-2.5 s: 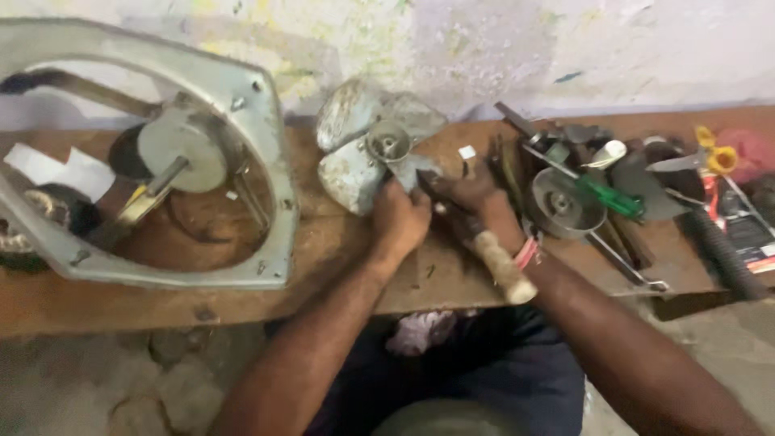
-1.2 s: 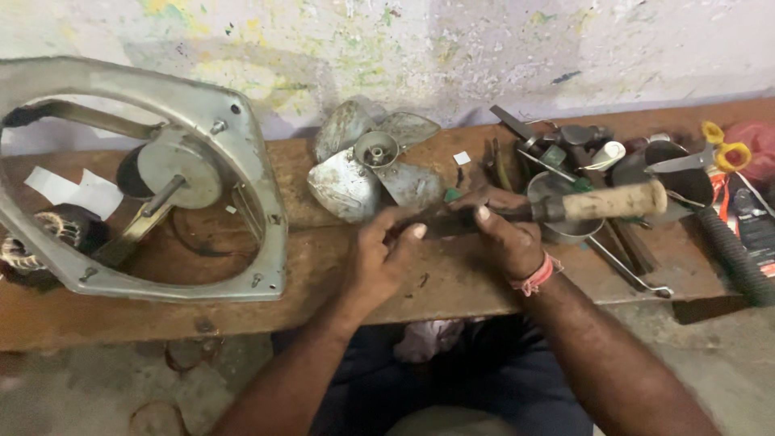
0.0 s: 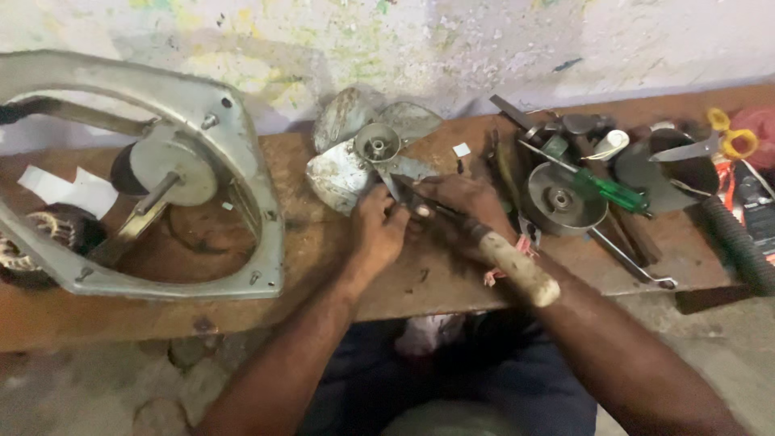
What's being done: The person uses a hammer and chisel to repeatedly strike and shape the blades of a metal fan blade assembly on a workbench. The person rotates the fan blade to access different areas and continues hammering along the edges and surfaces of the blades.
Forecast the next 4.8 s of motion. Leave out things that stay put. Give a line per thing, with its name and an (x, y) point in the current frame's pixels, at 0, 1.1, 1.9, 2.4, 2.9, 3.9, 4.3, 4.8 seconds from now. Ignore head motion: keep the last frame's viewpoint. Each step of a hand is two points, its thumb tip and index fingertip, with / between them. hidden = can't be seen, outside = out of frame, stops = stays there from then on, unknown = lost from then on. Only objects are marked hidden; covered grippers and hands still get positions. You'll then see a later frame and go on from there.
wooden-handled chisel scraper: (472, 230) (461, 233) (470, 249) (474, 260) (459, 211) (504, 229) (554, 262) (538, 252)
left hand: (404, 207)/(407, 194) (399, 208)/(400, 200) (400, 204)/(405, 193) (397, 210)/(401, 199) (399, 211)/(405, 199) (395, 199)/(401, 193) (363, 174)/(358, 167) (316, 153)/(311, 146)
right hand: (430, 222)/(422, 197) (425, 220)/(414, 192) (430, 223)/(420, 203) (430, 221)/(417, 196) (423, 201)/(415, 178) (453, 201)/(449, 179) (505, 199)/(508, 176) (474, 206)/(481, 190)

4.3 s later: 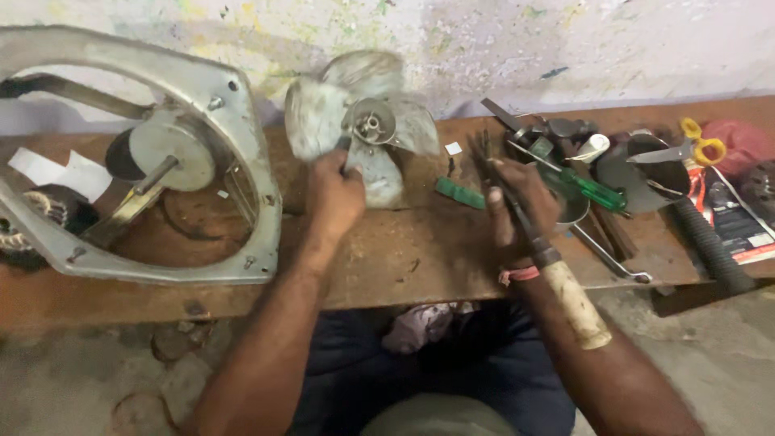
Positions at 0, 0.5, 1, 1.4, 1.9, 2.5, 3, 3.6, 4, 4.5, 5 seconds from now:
four-bladed metal fan impeller: (368, 125) (371, 147) (371, 148) (371, 148) (371, 140) (370, 133) stops
wooden-handled chisel scraper: (538, 247) (522, 239) (540, 201) (557, 207) (483, 258) (455, 245) (451, 254) (449, 217) (448, 214) (458, 223) (442, 208)
left hand: (358, 163)/(353, 157) (313, 141)/(307, 134) (435, 188)/(421, 173) (372, 168)/(364, 188) (400, 177)/(407, 173) (396, 174)/(393, 189) (396, 182)/(394, 196) (396, 172)/(387, 178) (397, 172)/(391, 170) (395, 177)/(386, 182) (394, 178)/(387, 178)
right hand: (493, 187)/(496, 166) (464, 195)/(470, 179) (493, 189)/(472, 180) (496, 174)/(490, 164) (433, 230)/(427, 207) (430, 223)/(416, 204) (416, 232)/(411, 205) (424, 208)/(413, 186) (423, 201)/(414, 182) (421, 195)/(412, 179) (423, 203)/(409, 179)

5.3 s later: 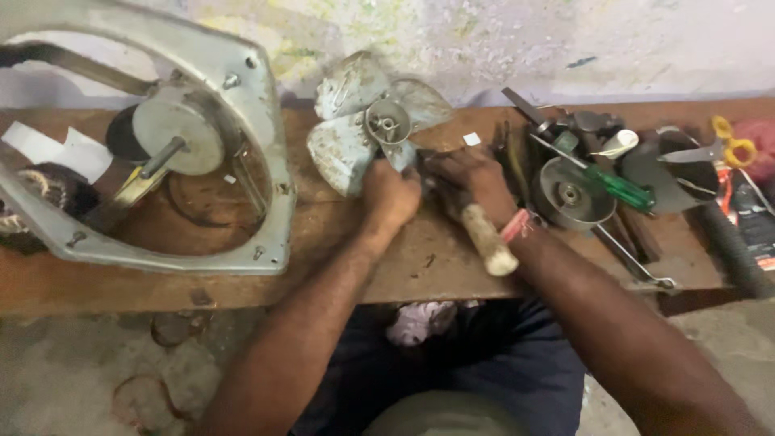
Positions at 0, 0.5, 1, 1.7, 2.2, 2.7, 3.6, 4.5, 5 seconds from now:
wooden-handled chisel scraper: (464, 206) (467, 215) (451, 194) (544, 204) (558, 186) (485, 261) (468, 256) (475, 275) (461, 234)
left hand: (411, 168)/(403, 172) (410, 168)/(401, 172) (415, 170)/(407, 174) (382, 189)/(375, 197) (404, 211)/(399, 213) (392, 147)/(395, 160) (393, 152)/(396, 175) (383, 145)/(387, 143) (383, 145)/(394, 152)
right hand: (441, 194)/(433, 171) (438, 197)/(426, 167) (440, 193)/(423, 169) (478, 204)/(462, 195) (512, 179)/(491, 180) (439, 235)/(432, 216) (424, 223)/(416, 203) (423, 233)/(416, 213) (425, 220)/(414, 193)

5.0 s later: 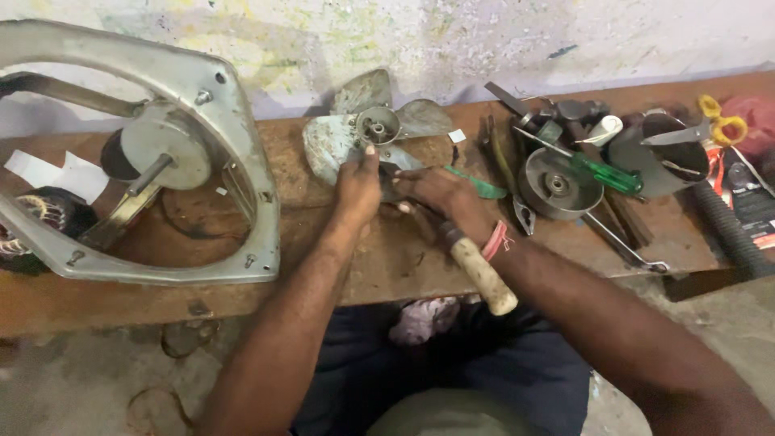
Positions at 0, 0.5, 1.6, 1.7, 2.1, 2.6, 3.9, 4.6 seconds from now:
wooden-handled chisel scraper: (448, 231) (443, 253) (431, 224) (432, 221) (426, 228) (365, 174) (499, 194) (446, 207)
left hand: (370, 148)/(383, 155) (363, 139)/(380, 154) (387, 191)/(403, 177) (388, 195)/(403, 178) (388, 194)/(403, 177) (388, 186)/(398, 173) (359, 175)/(364, 191) (388, 170)/(389, 156)
right hand: (412, 220)/(399, 194) (401, 220)/(391, 194) (400, 201)/(385, 175) (396, 200)/(387, 175) (398, 201)/(385, 175) (364, 170)/(375, 157) (439, 172)/(440, 157) (413, 181)/(401, 156)

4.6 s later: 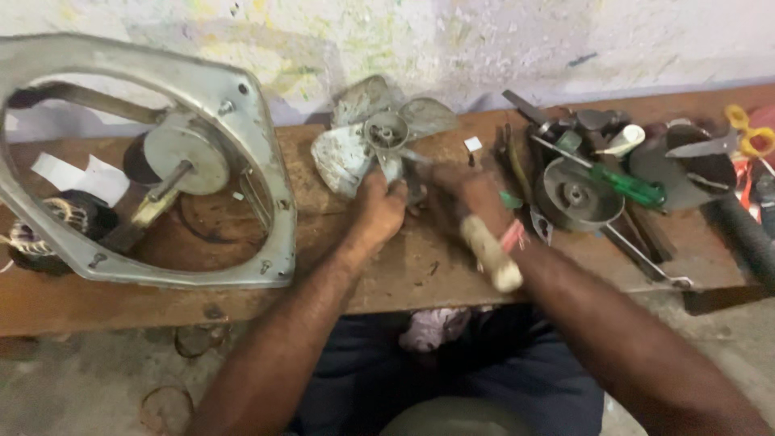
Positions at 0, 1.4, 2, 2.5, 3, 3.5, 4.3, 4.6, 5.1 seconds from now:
wooden-handled chisel scraper: (463, 218) (462, 210) (469, 218) (467, 200) (483, 202) (466, 197) (471, 211) (466, 206) (465, 202)

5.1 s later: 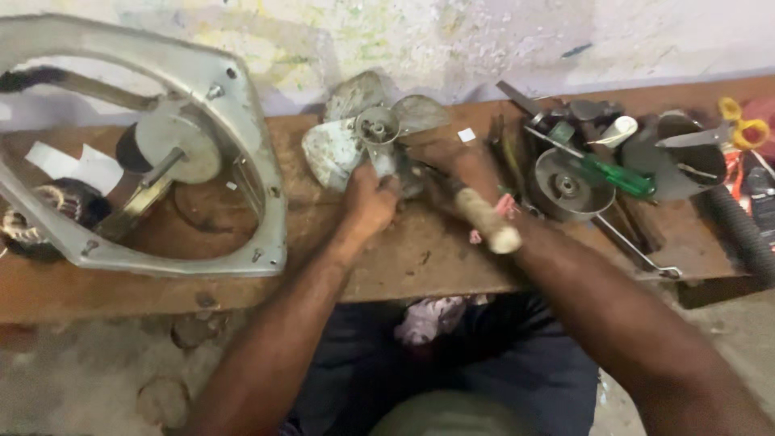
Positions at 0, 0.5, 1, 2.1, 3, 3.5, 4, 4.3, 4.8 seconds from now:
four-bladed metal fan impeller: (377, 127) (377, 128) (379, 127) (381, 126) (380, 125) (380, 126) (379, 126) (387, 134) (402, 137)
wooden-handled chisel scraper: (457, 191) (462, 208) (498, 198) (545, 161) (454, 215) (452, 207) (451, 219) (458, 222) (486, 273)
left hand: (395, 175)/(396, 169) (393, 177)/(397, 165) (392, 170)/(392, 177) (367, 137)/(359, 145) (391, 168)/(386, 156) (390, 170)/(382, 149) (389, 174)/(383, 162) (388, 182)/(388, 170) (385, 192)/(392, 182)
right hand: (422, 179)/(411, 156) (425, 187)/(414, 168) (442, 174)/(437, 161) (482, 144)/(479, 137) (419, 193)/(416, 172) (418, 183)/(414, 161) (422, 185)/(413, 163) (425, 194)/(418, 172) (435, 229)/(434, 208)

